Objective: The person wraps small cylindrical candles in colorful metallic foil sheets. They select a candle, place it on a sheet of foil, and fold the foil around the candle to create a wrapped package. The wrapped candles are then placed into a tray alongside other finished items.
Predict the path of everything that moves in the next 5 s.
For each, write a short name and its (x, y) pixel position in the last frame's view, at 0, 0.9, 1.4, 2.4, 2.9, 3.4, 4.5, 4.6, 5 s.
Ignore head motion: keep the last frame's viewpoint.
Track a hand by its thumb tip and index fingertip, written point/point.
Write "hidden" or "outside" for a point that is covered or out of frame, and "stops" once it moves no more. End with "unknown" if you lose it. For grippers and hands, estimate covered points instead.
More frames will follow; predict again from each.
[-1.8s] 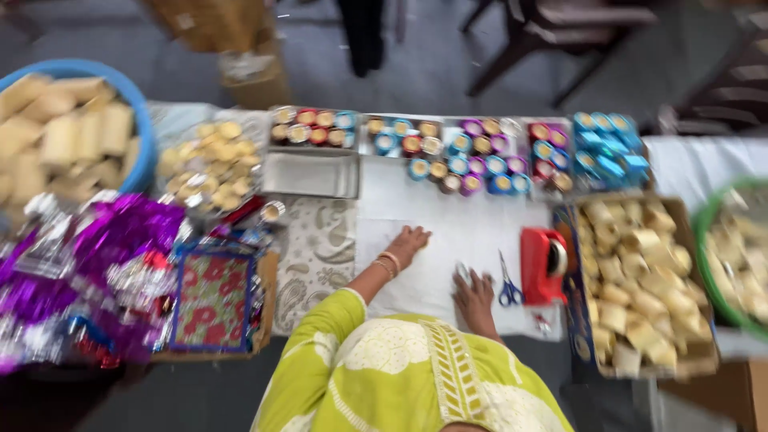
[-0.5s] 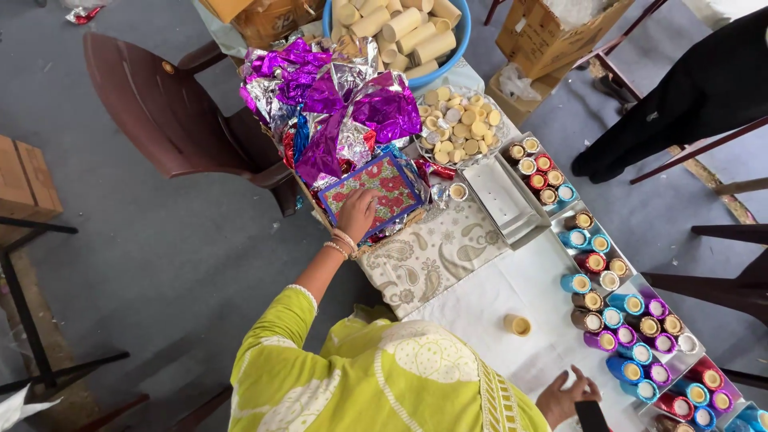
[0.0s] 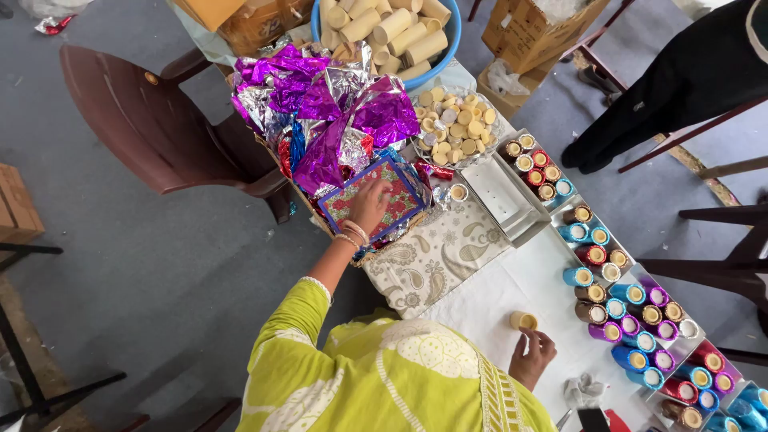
floral board with blue border: (373, 202) (372, 200) (369, 193) (368, 207) (361, 206) stops
turquoise and silver foil scrap: hidden hidden (406, 213) (432, 225) (439, 231) (437, 231) (460, 233) (476, 232) (461, 247)
left hand: (386, 194)/(387, 187) (389, 214)/(385, 192) (384, 210)/(379, 193) (404, 231)/(400, 216) (388, 226)/(396, 219) (388, 223)/(385, 221) (379, 238)/(386, 237) (380, 238)/(387, 237) (429, 248)/(431, 217)
right hand: (520, 337)/(520, 329) (461, 254)/(455, 246) (405, 225)/(407, 217) (434, 226)/(433, 215) (444, 234)/(443, 224) (447, 232)/(446, 225) (477, 234)/(478, 229) (492, 232)/(491, 226) (480, 242)/(479, 232)

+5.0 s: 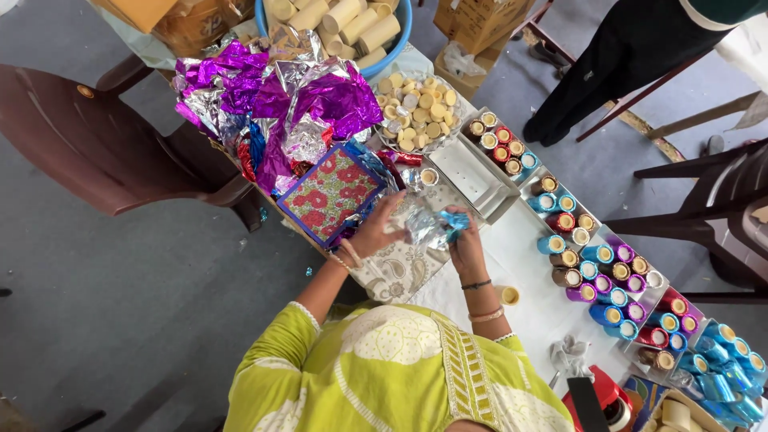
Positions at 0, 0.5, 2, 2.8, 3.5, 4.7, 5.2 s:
turquoise and silver foil scrap: (437, 226) (418, 242) hidden hidden hidden hidden hidden
blue and silver foil scrap: hidden hidden hidden hidden (359, 206) (367, 213) (382, 194)
left hand: (405, 229)/(404, 198) (417, 241)/(418, 237) (293, 198)/(269, 201) (279, 210)/(271, 201) (354, 208)/(346, 206) (364, 228)/(351, 220) (351, 235)/(350, 224)
right hand: (455, 219)/(453, 209) (423, 250)/(422, 237) (434, 261)/(435, 256) (428, 250)/(428, 246) (395, 196)/(399, 186) (370, 213)/(373, 205) (393, 196)/(395, 189)

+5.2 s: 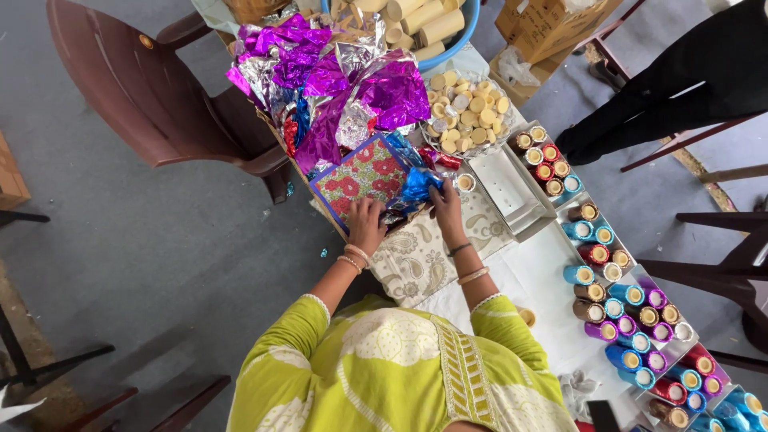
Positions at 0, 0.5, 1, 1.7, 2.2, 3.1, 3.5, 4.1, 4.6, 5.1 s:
floral board with blue border: (362, 182) (361, 183) (362, 182) (362, 182) (362, 182) (362, 182) (360, 177) (353, 165) (355, 165) (352, 159)
blue and silver foil scrap: (419, 186) (427, 224) (427, 230) (316, 175) hidden hidden hidden hidden hidden hidden
left hand: (382, 221)/(383, 210) (389, 212)/(387, 206) (410, 222)/(414, 213) (315, 184)/(315, 178) (329, 173)/(306, 172) (327, 173)/(311, 170) (368, 215)/(359, 188) (355, 206)/(367, 192) (375, 223)/(369, 199) (374, 224)/(368, 192)
right hand: (430, 189)/(433, 183) (440, 244)/(437, 234) (444, 244)/(454, 235) (434, 252)/(436, 239) (440, 258)/(441, 246) (395, 238)/(391, 221) (386, 231)/(388, 213) (386, 237)/(382, 219) (393, 207)/(390, 190) (398, 194)/(398, 178)

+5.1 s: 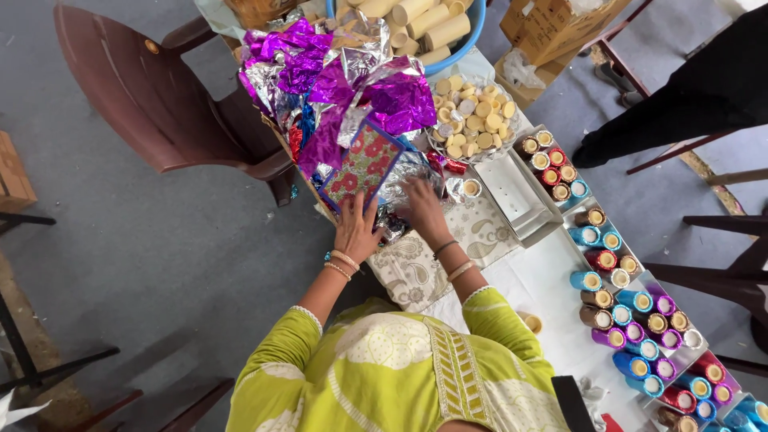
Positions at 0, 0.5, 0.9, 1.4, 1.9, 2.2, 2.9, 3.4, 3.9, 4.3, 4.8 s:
turquoise foil sheet: (406, 180) (404, 183) (402, 192) (405, 199) (402, 200) (399, 200) (373, 189) (365, 195) (369, 204) (351, 199) (350, 210)
left hand: (382, 229)/(376, 198) (383, 230)/(376, 198) (383, 231)/(374, 200) (383, 233)/(379, 211) (383, 208)/(375, 205) (370, 199)/(370, 199) (341, 194)/(342, 187) (336, 201)/(339, 199) (344, 204)/(347, 199) (324, 200)/(328, 196) (326, 203)/(324, 201)
right hand: (407, 199)/(407, 183) (399, 206)/(409, 196) (406, 210)/(403, 203) (409, 224)/(405, 210) (406, 239)/(402, 233) (413, 231)/(409, 221) (417, 203)/(423, 194) (409, 201)/(397, 178) (391, 207)/(393, 186) (377, 209)/(396, 187) (382, 200)/(388, 199)

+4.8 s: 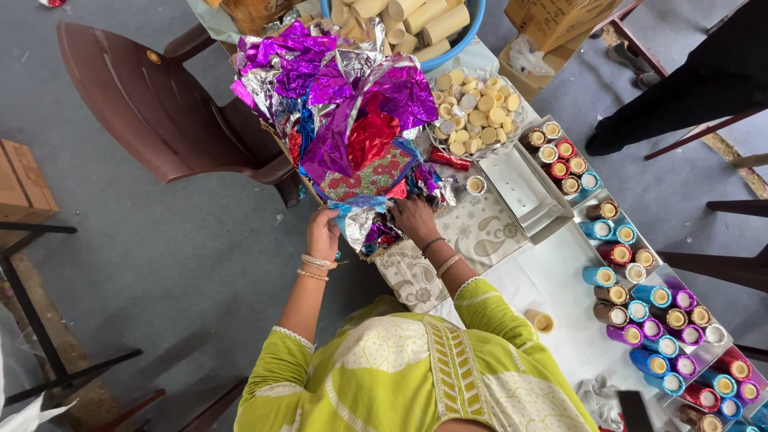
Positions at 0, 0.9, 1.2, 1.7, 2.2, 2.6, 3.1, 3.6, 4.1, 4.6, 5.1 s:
floral board with blue border: (366, 175) (366, 175) (366, 175) (366, 175) (370, 158) (381, 166) (369, 171) (375, 190) stops
turquoise foil sheet: (358, 217) (431, 228) (425, 224) (454, 246) (466, 285) (473, 289) (485, 282) (517, 309) (540, 340) (555, 348) (563, 332)
left hand: (333, 211)/(331, 209) (410, 223)/(414, 211) (410, 219)/(412, 195) (413, 221)/(406, 198) (383, 194)/(386, 181) (379, 200)/(384, 185) (378, 204)/(378, 200) (508, 301)/(516, 295) (538, 329)/(545, 321) (517, 335)/(527, 324) (525, 323)/(534, 310)
right hand: (389, 204)/(395, 203) (434, 215)/(434, 199) (426, 219)/(436, 201) (461, 233)/(463, 220) (475, 279)/(479, 268) (484, 284)/(488, 275) (498, 285)/(505, 275) (534, 315)/(553, 305) (578, 349)/(595, 343) (594, 357)/(608, 359) (550, 353)/(578, 349)

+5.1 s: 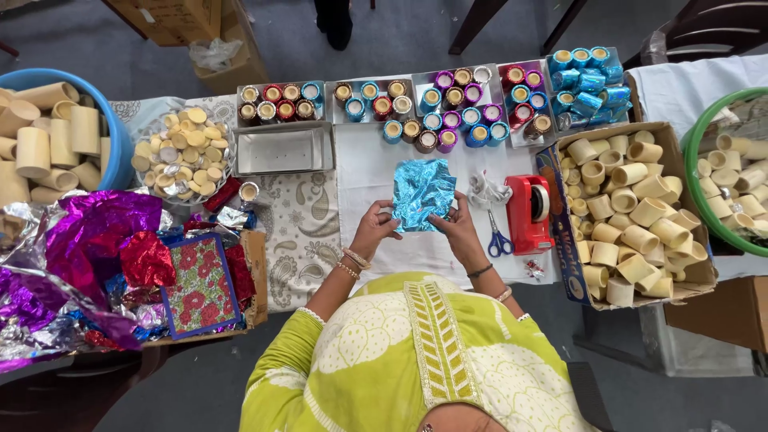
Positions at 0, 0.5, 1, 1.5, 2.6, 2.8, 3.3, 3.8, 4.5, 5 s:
turquoise foil sheet: (424, 194) (417, 183) (414, 183) (411, 186) (416, 200) (415, 200) (410, 201) (407, 206) (422, 214) (393, 228)
left hand: (399, 221)/(397, 204) (405, 218)/(395, 195) (405, 217)/(395, 195) (407, 219)/(398, 196) (411, 228)/(405, 201) (411, 230)/(404, 201) (408, 232)/(400, 204) (395, 233)/(388, 212) (402, 241)/(402, 226) (395, 240)/(396, 225)
right hand: (431, 218)/(444, 191) (420, 233)/(425, 217) (421, 223)/(422, 217) (416, 227)/(419, 222) (429, 225)/(424, 225) (430, 224)/(425, 226) (436, 225)/(430, 226) (500, 265)/(499, 264) (506, 251)/(510, 248) (400, 240)/(393, 226)

